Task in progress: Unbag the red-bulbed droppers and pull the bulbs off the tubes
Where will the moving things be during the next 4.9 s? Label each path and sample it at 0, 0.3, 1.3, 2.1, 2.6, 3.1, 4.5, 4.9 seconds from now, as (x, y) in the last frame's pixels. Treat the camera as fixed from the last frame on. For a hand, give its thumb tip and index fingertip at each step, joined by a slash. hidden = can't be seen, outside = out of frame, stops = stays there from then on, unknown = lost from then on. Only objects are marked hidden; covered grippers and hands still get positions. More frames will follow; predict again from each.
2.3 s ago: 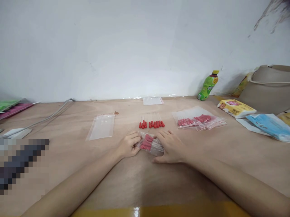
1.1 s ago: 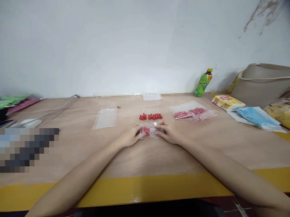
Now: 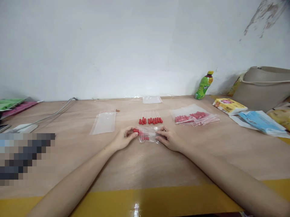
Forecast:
clear zip bag: (149, 134) (148, 134) (148, 134) (149, 134) (147, 134) (147, 134) (147, 136) (149, 141)
bunch of red-bulbed droppers: (140, 132) (113, 117) (138, 118) stops
bunch of red-bulbed droppers: (148, 138) (148, 138) (148, 138) (146, 137) (126, 126) (129, 116) (133, 120) (133, 120)
left hand: (138, 132)/(139, 131) (112, 118)/(112, 117) (137, 123)/(135, 116) (143, 139)/(146, 135) (123, 125)/(123, 121) (127, 119)/(129, 117) (139, 148)/(146, 137) (142, 139)/(139, 134)
right hand: (157, 137)/(155, 136) (157, 138)/(155, 136) (157, 138)/(154, 135) (155, 139)/(152, 134) (155, 138)/(152, 134) (155, 138)/(153, 134) (158, 145)/(152, 131) (174, 119)/(175, 117)

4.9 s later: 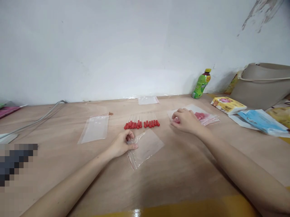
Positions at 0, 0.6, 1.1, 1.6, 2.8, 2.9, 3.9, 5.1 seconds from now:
clear zip bag: (145, 148) (100, 126) stops
clear zip bag: hidden (178, 118) (175, 120) (163, 140) (154, 134) (153, 134) (154, 138) (156, 141)
left hand: (138, 146)/(134, 140) (102, 123)/(99, 122) (138, 140)/(139, 139) (145, 147)/(150, 139) (142, 135)/(140, 127) (141, 135)/(139, 126) (145, 134)/(143, 126) (144, 131)/(143, 131)
right hand: (172, 122)/(173, 120) (181, 125)/(176, 125) (177, 127)/(176, 126) (159, 137)/(164, 145) (150, 135)/(147, 132) (149, 131)/(146, 131) (146, 130)/(143, 133) (146, 129)/(144, 132)

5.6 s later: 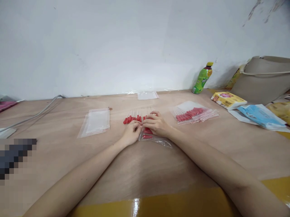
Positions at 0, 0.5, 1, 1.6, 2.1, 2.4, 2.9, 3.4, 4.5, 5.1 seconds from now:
clear zip bag: (155, 136) (154, 136) (152, 133) (152, 131) (154, 131) (154, 132) (153, 131) stops
bunch of red-bulbed droppers: hidden hidden hidden hidden hidden hidden (150, 130) (129, 117) (124, 120) (126, 119)
left hand: (143, 126)/(141, 132) (141, 129)/(141, 131) (142, 132)/(145, 131) (147, 133)/(149, 125) (148, 134)/(152, 126) (148, 135)/(151, 134) (147, 133)/(153, 127) (126, 120)/(126, 115) (123, 125)/(123, 116) (134, 128)/(135, 125)
right hand: (145, 125)/(143, 128) (148, 125)/(145, 123) (156, 142)/(153, 129) (157, 135)/(153, 128) (157, 137)/(155, 129) (157, 137)/(154, 129) (157, 136)/(155, 130) (157, 136)/(154, 128) stops

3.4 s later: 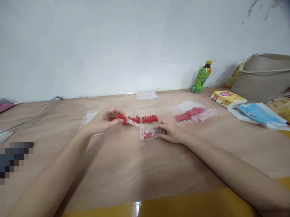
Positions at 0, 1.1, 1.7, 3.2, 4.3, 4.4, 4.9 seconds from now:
bunch of red-bulbed droppers: (150, 134) (150, 134) (150, 134) (116, 107) (121, 122) stops
left hand: (124, 121)/(124, 116) (122, 126)/(122, 117) (133, 129)/(134, 126) (112, 113)/(116, 109) (125, 126)/(123, 114) (125, 127)/(123, 115) (148, 145)/(151, 128)
right hand: (156, 137)/(153, 129) (157, 137)/(153, 128) (156, 137)/(153, 129) (156, 138)/(152, 129) (157, 141)/(152, 129) (158, 144)/(151, 129) (154, 147)/(146, 131)

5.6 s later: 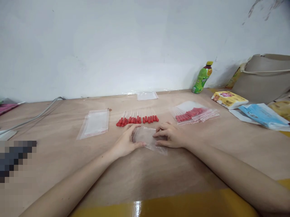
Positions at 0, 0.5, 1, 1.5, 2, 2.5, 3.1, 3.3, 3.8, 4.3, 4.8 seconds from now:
clear zip bag: (150, 139) (130, 134) (101, 123) stops
clear zip bag: hidden hidden (189, 109) (156, 110) (143, 139) (142, 139) (143, 142) (143, 143) (143, 143) (142, 144) (141, 146)
left hand: (145, 143)/(142, 126) (119, 125)/(127, 116) (96, 113)/(102, 107) (124, 113)/(125, 106) (148, 138)/(152, 129) (149, 140)/(152, 130) (151, 136)/(155, 134) (150, 137)/(153, 136) (147, 135)/(150, 137) (147, 135)/(149, 138) (143, 133)/(149, 134)
right hand: (156, 145)/(154, 138) (174, 115)/(174, 111) (190, 113)/(189, 113) (167, 119)/(160, 115) (154, 137)/(154, 137) (153, 138)/(158, 143) (149, 139)/(156, 144) (150, 138)/(155, 143) (154, 134)/(156, 139) (155, 137)/(153, 140) (158, 135)/(155, 138)

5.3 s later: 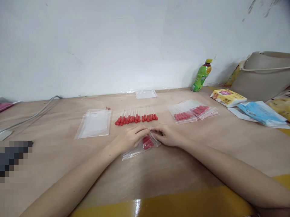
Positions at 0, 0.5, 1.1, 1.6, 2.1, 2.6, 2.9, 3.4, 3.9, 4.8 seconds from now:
clear zip bag: (141, 145) (144, 139) stops
bunch of red-bulbed droppers: hidden hidden hidden hidden (155, 133) (157, 133) (157, 136) (160, 135) (167, 125) (158, 114)
left hand: (145, 135)/(150, 133) (141, 148)/(144, 128) (143, 147)/(145, 132) (142, 145)/(145, 130) (142, 145)/(145, 130) stops
right hand: (151, 135)/(148, 136) (151, 139)/(150, 135) (150, 140)/(150, 136) (154, 135)/(152, 135) (154, 137)/(154, 135) (157, 140)/(155, 135) (163, 136)/(160, 128) (164, 142)/(160, 131) (171, 128)/(168, 125) (158, 117)/(157, 115)

